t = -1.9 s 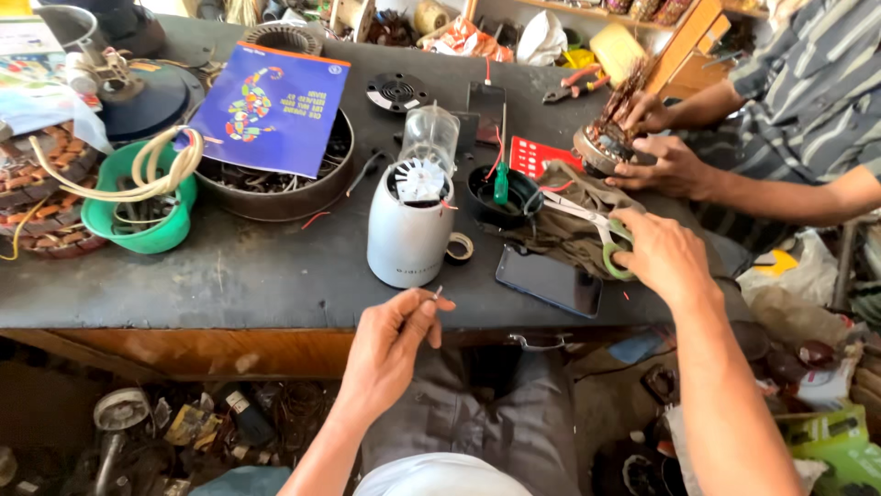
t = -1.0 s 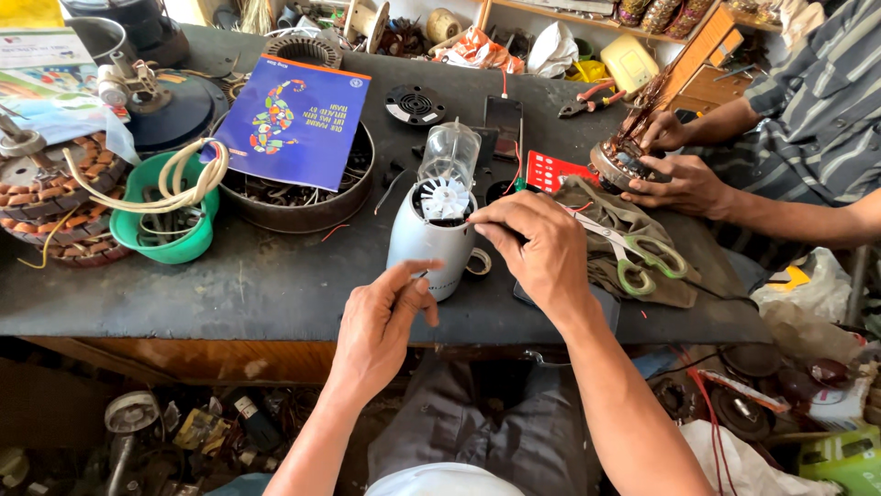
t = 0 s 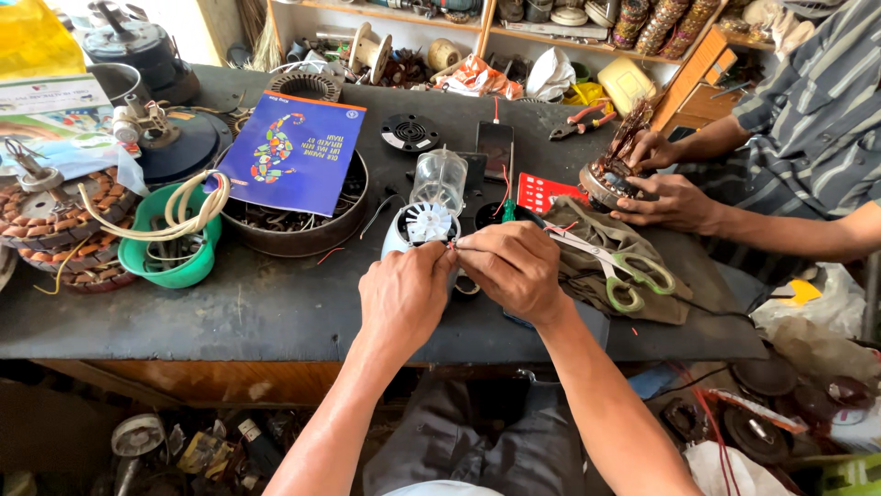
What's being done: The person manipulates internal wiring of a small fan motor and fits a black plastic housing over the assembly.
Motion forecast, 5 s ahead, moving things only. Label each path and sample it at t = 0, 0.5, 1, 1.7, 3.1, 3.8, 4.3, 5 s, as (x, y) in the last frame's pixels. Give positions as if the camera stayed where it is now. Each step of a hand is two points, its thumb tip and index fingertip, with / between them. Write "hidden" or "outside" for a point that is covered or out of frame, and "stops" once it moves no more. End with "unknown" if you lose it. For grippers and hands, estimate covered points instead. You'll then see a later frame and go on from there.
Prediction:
left hand: (449, 250)/(441, 267) (453, 255)/(448, 266) (448, 268)/(450, 251) (454, 264)/(449, 264) (439, 276)/(416, 222) stops
right hand: (457, 255)/(465, 250) (461, 254)/(467, 242) (460, 249)/(464, 241) (468, 250)/(472, 245) (482, 241)/(475, 246) (473, 251)/(475, 261) (481, 251)/(491, 238) (484, 243)/(473, 261)

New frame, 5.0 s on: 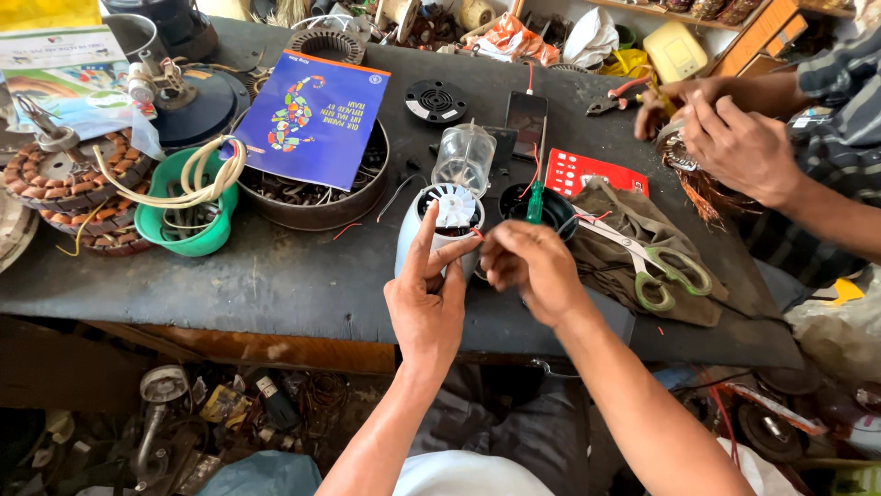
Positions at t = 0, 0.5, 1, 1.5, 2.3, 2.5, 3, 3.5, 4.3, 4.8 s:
right hand: (501, 228)/(488, 247) (486, 244)/(495, 240) (496, 241)/(507, 226) (493, 239)/(487, 247) (495, 248)/(505, 241) (497, 239)/(492, 247) (496, 244)/(505, 237) (494, 245)/(499, 228) (485, 248)/(493, 249) (492, 250)/(498, 237)

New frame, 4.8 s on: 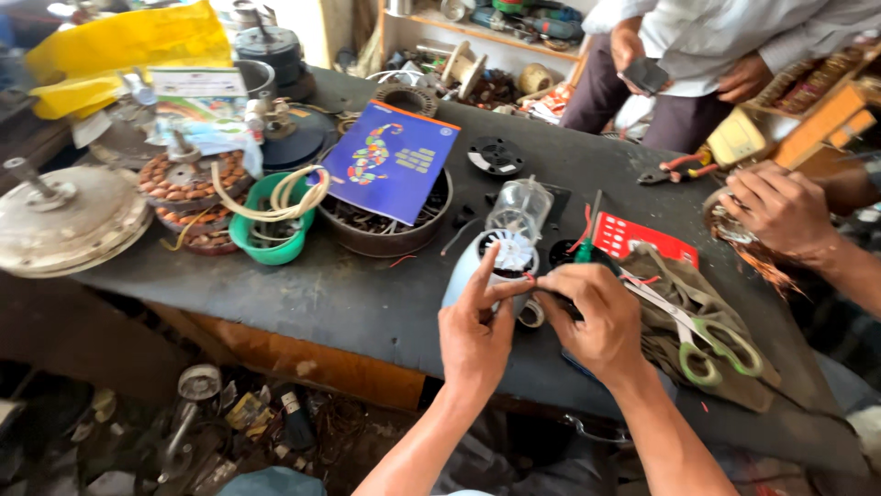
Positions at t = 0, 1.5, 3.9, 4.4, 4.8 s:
green-handled scissors: (686, 324) (686, 324) (686, 324) (664, 254) (732, 389)
right hand: (541, 292)/(549, 280) (551, 282)/(540, 279) (769, 340)/(774, 317) (721, 276)/(725, 243) (853, 473)/outside

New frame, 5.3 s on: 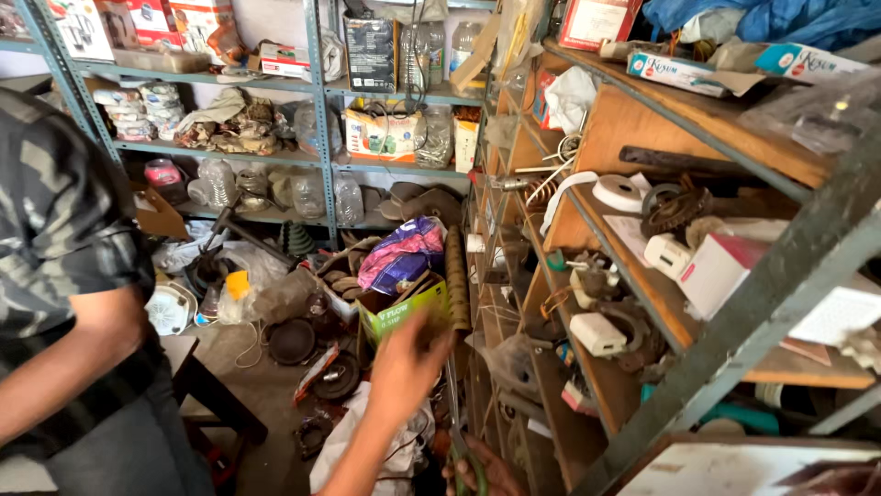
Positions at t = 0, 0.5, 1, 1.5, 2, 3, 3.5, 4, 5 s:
green-handled scissors: (458, 441) (480, 421) (518, 287) (519, 245) (529, 229) (530, 220) (536, 222) (424, 322) outside
short white insulation sleeve: hidden (519, 183) (530, 184) (526, 178) (532, 173) (530, 166) (488, 253) (423, 389) outside
left hand: (447, 340)/(429, 309) (520, 220)/(519, 189) (520, 190)/(517, 152) (515, 183)/(506, 138) (522, 178)/(525, 131) (525, 169)/(524, 117) (519, 169)/(514, 102) (406, 406)/(396, 346) outside
right hand: (454, 460)/(449, 434) (474, 437)/(471, 413) (503, 308)/(520, 278) (512, 261)/(522, 234) (528, 241)/(525, 219) (523, 232)/(529, 206) (526, 241)/(532, 219) (420, 361)/(414, 301) outside

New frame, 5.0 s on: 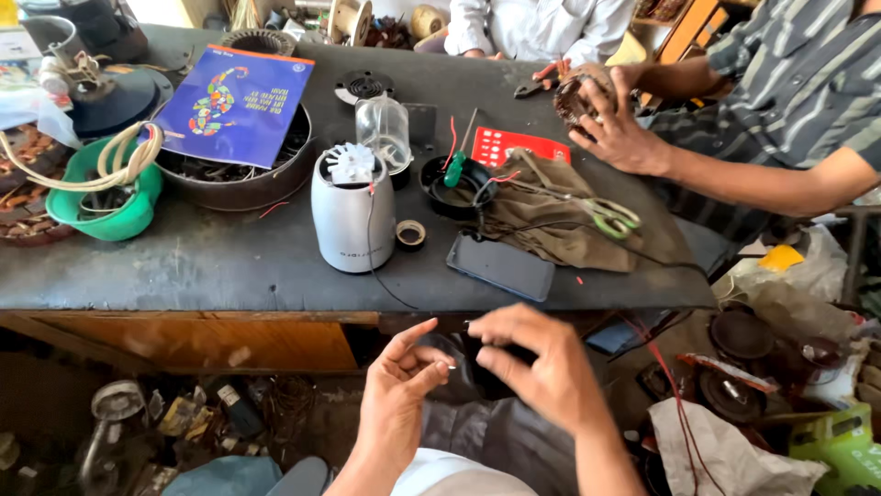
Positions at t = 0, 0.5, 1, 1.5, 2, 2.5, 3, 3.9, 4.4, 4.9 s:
thin black wire: (376, 273) (376, 273) (376, 273) (376, 273) (376, 273) (376, 273) (376, 273) (379, 254) (383, 237) (389, 235)
short white insulation sleeve: (450, 365) (442, 335) (428, 327) (426, 314) (422, 307) (416, 308) (412, 316) (512, 288) (516, 279) (517, 275)
left hand: (445, 367)/(435, 323) (440, 340)/(430, 294) (433, 333)/(420, 285) (430, 322)/(416, 283) (425, 314)/(408, 274) (411, 311)/(378, 261) (407, 318)/(374, 266) (405, 329)/(424, 285) (438, 286)/(454, 255) (444, 279)/(459, 248)
right hand: (482, 356)/(480, 329) (447, 344)/(455, 330) (447, 334)/(455, 320) (444, 322)/(455, 313) (433, 314)/(442, 303) (421, 314)/(431, 305) (416, 323)/(422, 315) (514, 294)/(523, 266) (517, 286)/(529, 261) (522, 278)/(534, 256)

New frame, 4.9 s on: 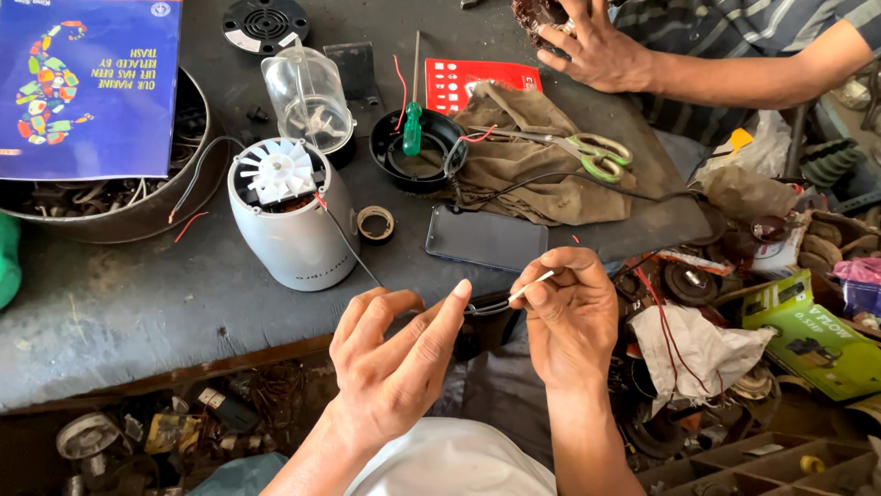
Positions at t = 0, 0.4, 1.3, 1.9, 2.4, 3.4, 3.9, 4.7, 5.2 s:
thin black wire: (363, 267) (360, 259) (358, 271) (358, 282) (355, 286) (355, 282) (357, 285) (364, 290) (364, 301)
short white insulation sleeve: (530, 287) (524, 287) (526, 284) (525, 288) (516, 292) (500, 295) hidden hidden (529, 283)
left hand: (443, 313)/(462, 281) (445, 308)/(462, 274) (476, 303)/(485, 255) (477, 305)/(480, 255) (474, 307)/(475, 253) (478, 302)/(479, 247) (486, 312)/(488, 259) (486, 315)/(486, 255) (482, 312)/(491, 244)
right hand: (538, 293)/(549, 259) (531, 294)/(539, 262) (523, 292)/(534, 272) (524, 294)/(533, 277) (517, 297)/(534, 280) (513, 299)/(517, 285) (514, 302)/(517, 291) (516, 306)/(516, 294) (513, 296)/(511, 278)

